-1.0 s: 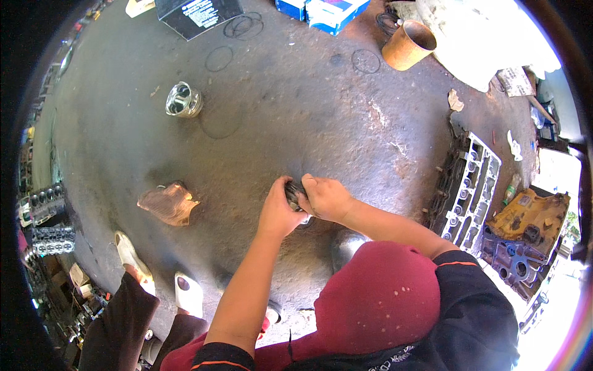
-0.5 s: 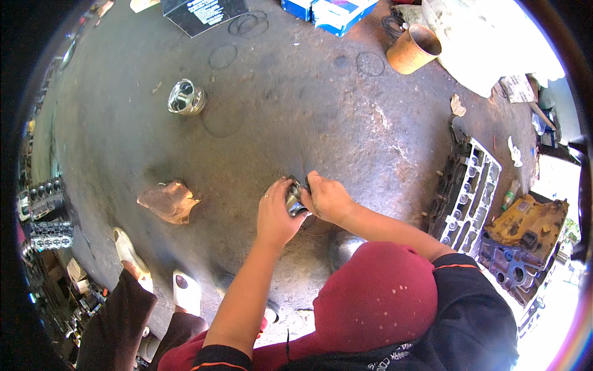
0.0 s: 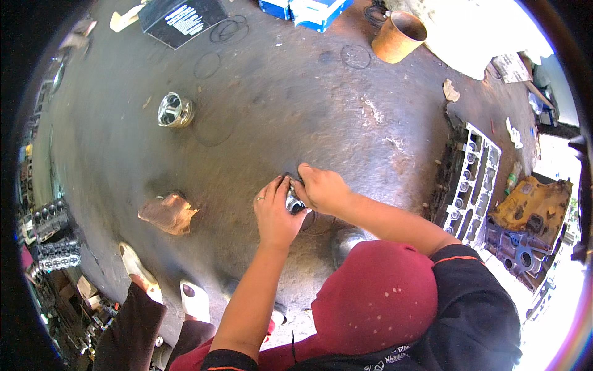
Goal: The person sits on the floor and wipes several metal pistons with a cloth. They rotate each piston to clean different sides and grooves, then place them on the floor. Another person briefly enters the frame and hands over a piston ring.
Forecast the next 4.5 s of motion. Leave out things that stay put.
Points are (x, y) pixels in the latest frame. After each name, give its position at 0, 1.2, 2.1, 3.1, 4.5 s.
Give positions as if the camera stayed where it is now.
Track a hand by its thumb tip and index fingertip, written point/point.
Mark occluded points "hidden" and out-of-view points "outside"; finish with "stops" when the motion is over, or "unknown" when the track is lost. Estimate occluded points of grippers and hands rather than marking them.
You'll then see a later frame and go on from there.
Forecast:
dark grooved metal piston: (294, 198) (288, 205) (289, 200) (296, 220) (291, 215)
left hand: (305, 211)/(287, 179) (298, 220)/(281, 184) (292, 219)/(280, 180) (300, 236)/(283, 199) (303, 233)/(283, 195)
right hand: (293, 189)/(305, 176) (293, 197)/(305, 195) (293, 191)/(297, 193) (295, 205)/(297, 215) (301, 229)/(308, 208)

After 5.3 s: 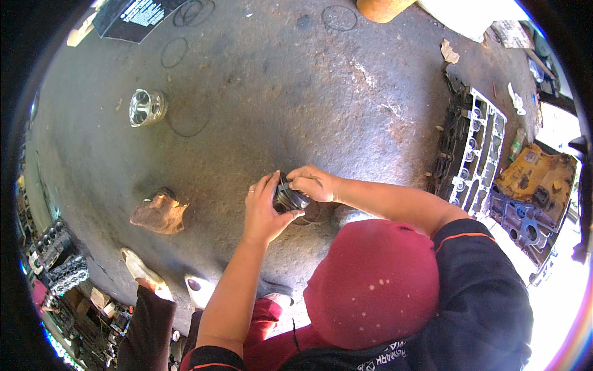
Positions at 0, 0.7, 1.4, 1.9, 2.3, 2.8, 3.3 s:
dark grooved metal piston: (290, 197) (285, 193) (282, 189) (289, 188) (282, 187) (281, 186) (275, 178)
left hand: (300, 214)/(277, 173) (295, 213)/(277, 170) (292, 203)/(271, 165) (299, 209)/(274, 164) (298, 204)/(267, 167) (290, 206)/(266, 164) (289, 201)/(261, 165)
right hand: (287, 190)/(293, 192) (303, 208)/(306, 193) (306, 202)/(305, 183) (307, 196)/(309, 184) (303, 200)/(304, 185) (303, 200)/(304, 187) (296, 193)/(295, 176)

